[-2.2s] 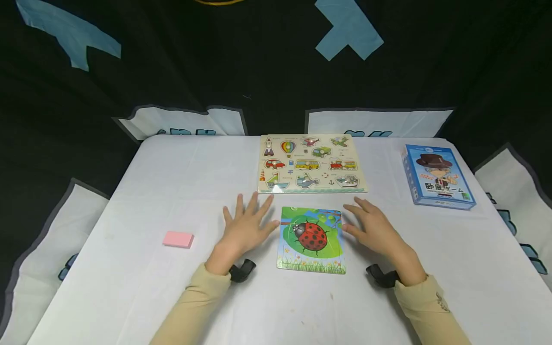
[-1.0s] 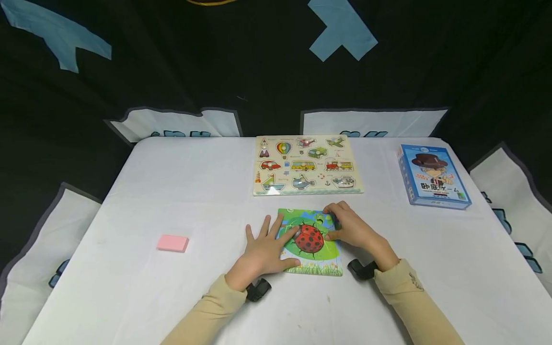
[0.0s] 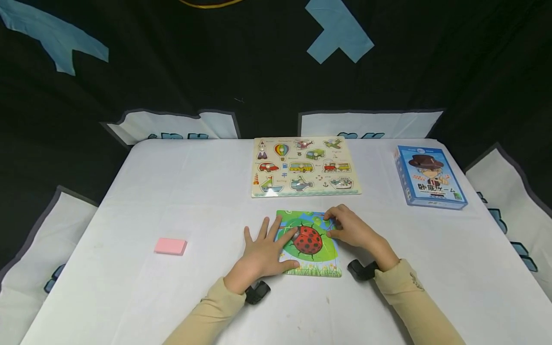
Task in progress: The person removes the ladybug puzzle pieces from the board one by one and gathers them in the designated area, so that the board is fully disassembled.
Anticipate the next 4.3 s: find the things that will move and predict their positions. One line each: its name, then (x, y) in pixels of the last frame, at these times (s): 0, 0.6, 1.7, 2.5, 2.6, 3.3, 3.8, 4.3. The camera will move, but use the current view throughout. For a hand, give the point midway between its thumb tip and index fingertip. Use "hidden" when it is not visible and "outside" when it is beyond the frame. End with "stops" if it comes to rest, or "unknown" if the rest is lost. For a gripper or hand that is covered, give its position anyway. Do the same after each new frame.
blue and green leafy corner puzzle piece: (325, 223) (324, 222) (368, 218) (404, 228) stops
blue, green and red edge puzzle piece: (307, 223) (307, 223) (307, 223) (307, 223) (307, 223) (307, 221) (307, 222) (330, 214)
right hand: (319, 226) (318, 226) (367, 215) (372, 212) (356, 213) (304, 220) (304, 221) (330, 214)

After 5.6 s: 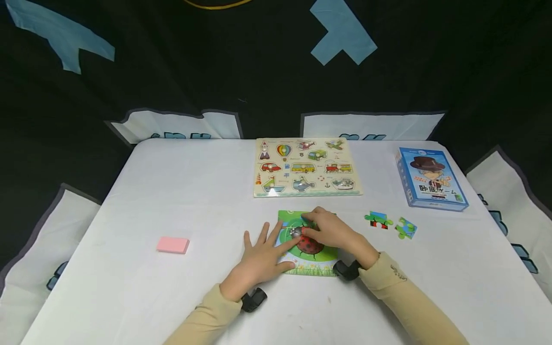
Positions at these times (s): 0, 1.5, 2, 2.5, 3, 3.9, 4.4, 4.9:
green corner puzzle piece with ladybug eye: (292, 221) (291, 221) (320, 212) (353, 214) stops
right hand: (296, 223) (291, 217) (317, 206) (350, 209) (328, 230) (324, 240) stops

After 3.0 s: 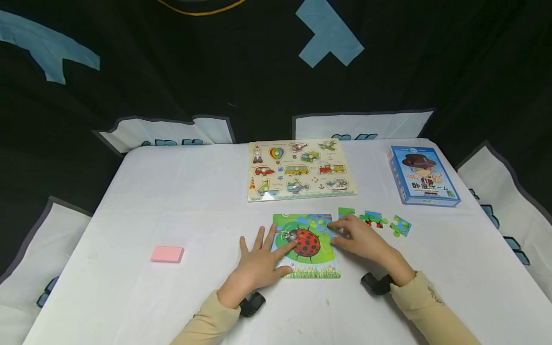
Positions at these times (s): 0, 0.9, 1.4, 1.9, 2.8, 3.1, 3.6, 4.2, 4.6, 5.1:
red and lime green edge puzzle piece: (323, 244) (324, 243) (323, 243) (323, 242) (323, 241) (323, 242) (333, 235) (401, 249) stops
right hand: (324, 232) (320, 242) (320, 241) (320, 242) (321, 244) (321, 244) (331, 236) (400, 246) (348, 230) (302, 244)

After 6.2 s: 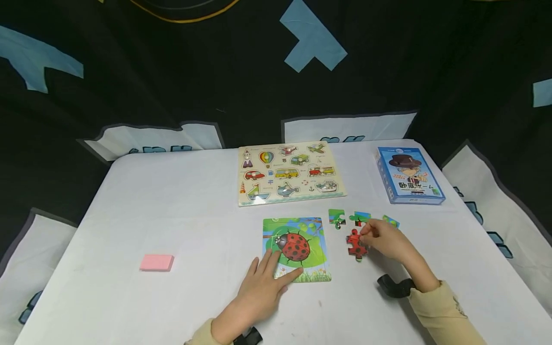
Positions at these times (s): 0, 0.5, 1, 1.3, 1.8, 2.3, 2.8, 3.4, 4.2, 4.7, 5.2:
green edge puzzle piece with ladybug head: (277, 246) (277, 246) (276, 248) (277, 246) (304, 239) (336, 242) stops
lime green corner puzzle piece with grass: (317, 268) (317, 268) (317, 268) (317, 268) (317, 268) (317, 268) (317, 268) (316, 268) (389, 276) (393, 280) (394, 282)
left hand: (288, 276) (291, 284) (290, 290) unknown
right hand: (352, 236) (333, 232) (276, 247) (275, 246) (302, 236) (334, 234) (308, 254) (305, 260) (376, 261) (377, 260) (299, 261)

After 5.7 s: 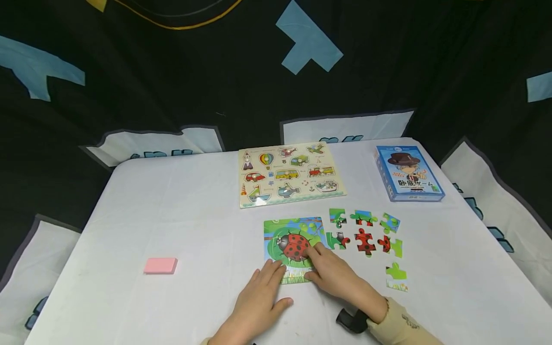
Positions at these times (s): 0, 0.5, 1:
edge puzzle piece with grass and ladybug legs: (298, 271) (304, 263) (363, 267)
right hand: (297, 263) (307, 259) (362, 259)

